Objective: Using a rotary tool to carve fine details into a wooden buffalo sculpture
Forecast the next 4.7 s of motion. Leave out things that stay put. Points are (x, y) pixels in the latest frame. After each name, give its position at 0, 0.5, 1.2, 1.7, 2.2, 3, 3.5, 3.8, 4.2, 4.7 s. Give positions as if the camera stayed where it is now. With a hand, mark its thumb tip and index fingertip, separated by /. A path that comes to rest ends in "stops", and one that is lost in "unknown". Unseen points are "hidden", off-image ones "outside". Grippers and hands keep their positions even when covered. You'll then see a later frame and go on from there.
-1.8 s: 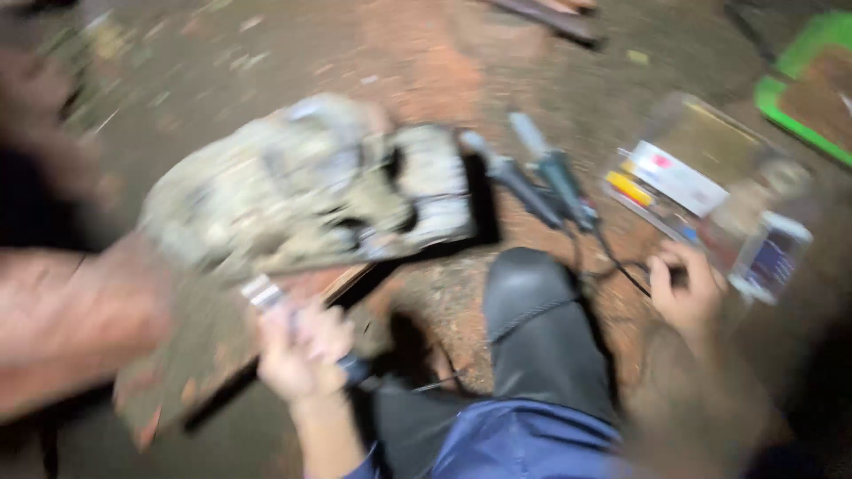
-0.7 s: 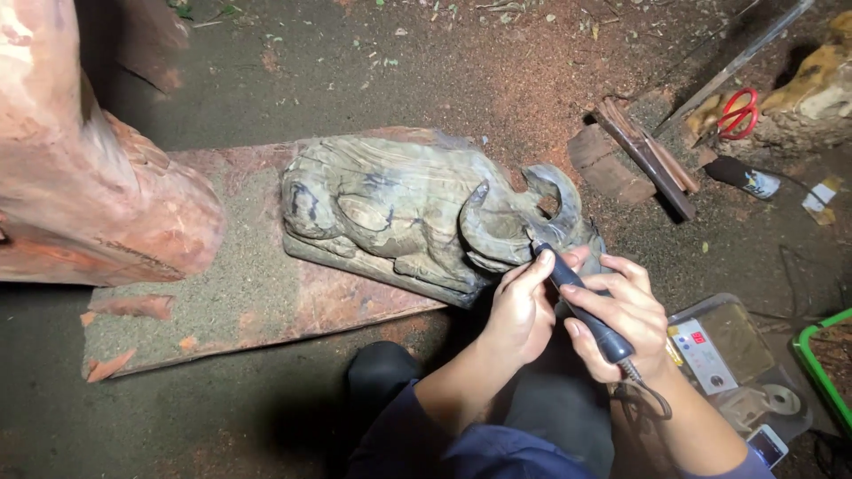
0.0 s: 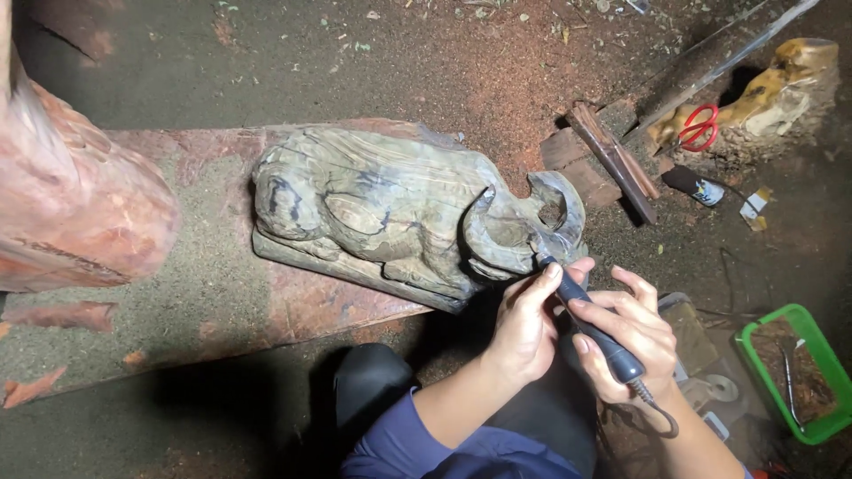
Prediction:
black pen-style rotary carving handpiece: (591, 321) (596, 320) (601, 337) (597, 339) (593, 335) (558, 329) (553, 331) (551, 330) (553, 339) (554, 343)
left hand: (555, 267)/(577, 279) (564, 264)/(585, 273) (562, 282)/(581, 286) (561, 291)/(579, 298) (558, 286)/(575, 292) (532, 275)/(556, 279) (529, 274)/(549, 283) (524, 274)/(554, 277) (534, 282)/(558, 280) (534, 288)/(548, 302)
right hand: (578, 337)/(573, 309) (584, 335)/(581, 308) (593, 352)/(586, 324) (593, 361)/(587, 330) (583, 355)/(583, 324) (546, 341)/(546, 319) (538, 341)/(539, 315) (537, 337)/(537, 318) (542, 348)/(540, 331) (544, 355)/(540, 334)

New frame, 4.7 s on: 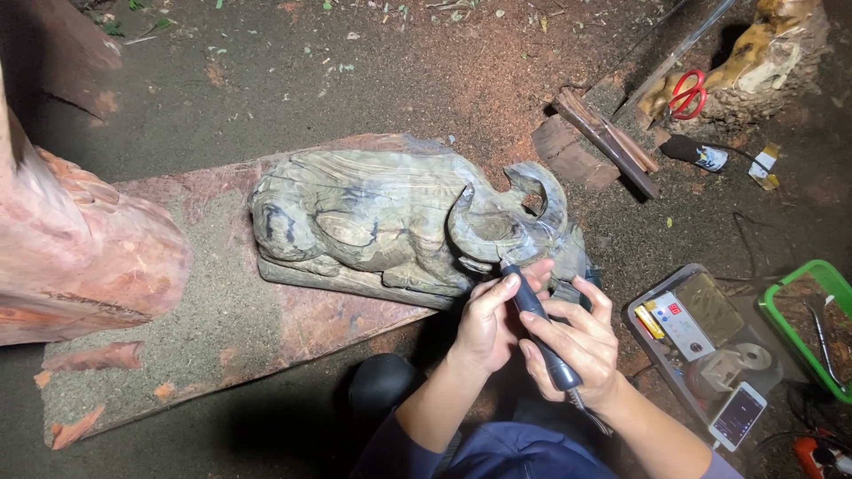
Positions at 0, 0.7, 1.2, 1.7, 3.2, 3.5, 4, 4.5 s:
black pen-style rotary carving handpiece: (541, 327) (545, 332) (549, 333) (560, 330) (616, 302) (618, 294) (642, 302) (604, 262)
left hand: (517, 277)/(533, 288) (523, 280)/(545, 273) (528, 280)/(548, 273) (537, 279)/(563, 272) (582, 255)/(599, 258) (582, 247)/(599, 251) (619, 254)/(634, 259) (564, 230)/(574, 220)
right hand: (529, 339)/(523, 320) (534, 343)/(528, 322) (536, 343)/(532, 322) (548, 343)/(544, 321) (608, 316)/(605, 293) (611, 306)/(609, 282) (680, 320)/(635, 283) (608, 275)/(575, 229)

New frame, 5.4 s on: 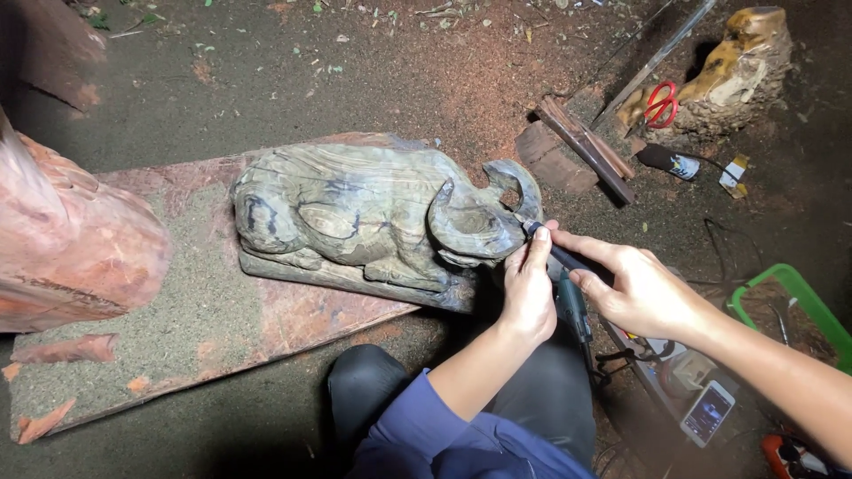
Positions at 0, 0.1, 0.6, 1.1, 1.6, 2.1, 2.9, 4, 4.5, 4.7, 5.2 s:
black pen-style rotary carving handpiece: (575, 267) (574, 268) (576, 272) (576, 276) (579, 279) (584, 287) (586, 288) (564, 292) (552, 293) (547, 294) (542, 290)
left hand: (540, 229)/(554, 222) (541, 229)/(554, 222) (547, 232)/(555, 223) (555, 236)/(561, 229) (555, 239)/(563, 230) (563, 252)/(576, 257) (569, 251)/(580, 253) (541, 276)/(555, 274) (531, 275)/(544, 275) (526, 275)/(536, 279) (520, 279)/(536, 275)
right hand: (577, 276)/(551, 228) (576, 277)/(550, 229) (572, 276)/(551, 236) (576, 282)/(555, 241) (574, 287)/(554, 245) (582, 298)/(568, 258) (580, 301)/(569, 260) (556, 301)/(538, 280) (547, 303)/(525, 280) (541, 304)/(518, 280) (535, 303)/(510, 279)

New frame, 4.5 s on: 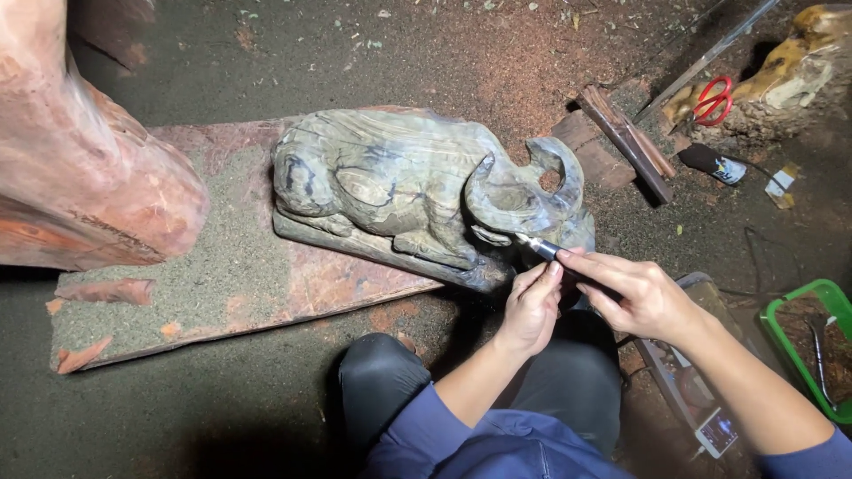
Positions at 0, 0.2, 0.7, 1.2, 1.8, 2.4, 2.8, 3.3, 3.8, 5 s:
black pen-style rotary carving handpiece: (586, 273) (581, 274) (574, 271) (540, 310) (536, 295) (584, 298) (592, 302) (600, 307) (598, 299) (629, 273)
left hand: (566, 253)/(580, 253) (561, 251)/(572, 255) (552, 258)/(568, 256) (536, 295)/(532, 282) (536, 280)/(526, 263) (584, 281)/(595, 278) (581, 283)/(591, 285) (596, 293)/(608, 284) (574, 285)/(584, 281) (617, 260)/(637, 280)
right hand: (578, 284)/(558, 259) (571, 285)/(550, 258) (565, 283)/(542, 257) (528, 318)/(545, 286) (523, 300)/(545, 272) (564, 308)/(576, 278) (584, 313)/(602, 276) (585, 319)/(586, 288) (594, 306)/(594, 275) (624, 285)/(602, 265)

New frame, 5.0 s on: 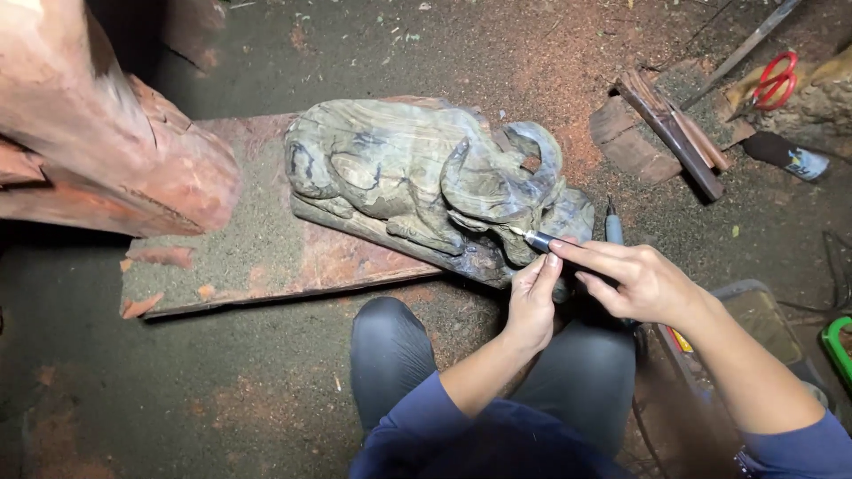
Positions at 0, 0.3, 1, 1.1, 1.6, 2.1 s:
black pen-style rotary carving handpiece: (578, 258) (580, 254) (569, 291) (546, 305) (506, 282) (513, 282)
left hand: (562, 244)/(579, 264) (560, 251)/(576, 235) (574, 280)/(572, 268) (554, 286)/(552, 273) (515, 265)/(515, 256) (520, 265)/(517, 255)
right hand: (579, 272)/(555, 249) (589, 269)/(563, 241) (559, 313)/(580, 265) (534, 322)/(565, 273) (498, 295)/(534, 259) (500, 299)/(533, 255)

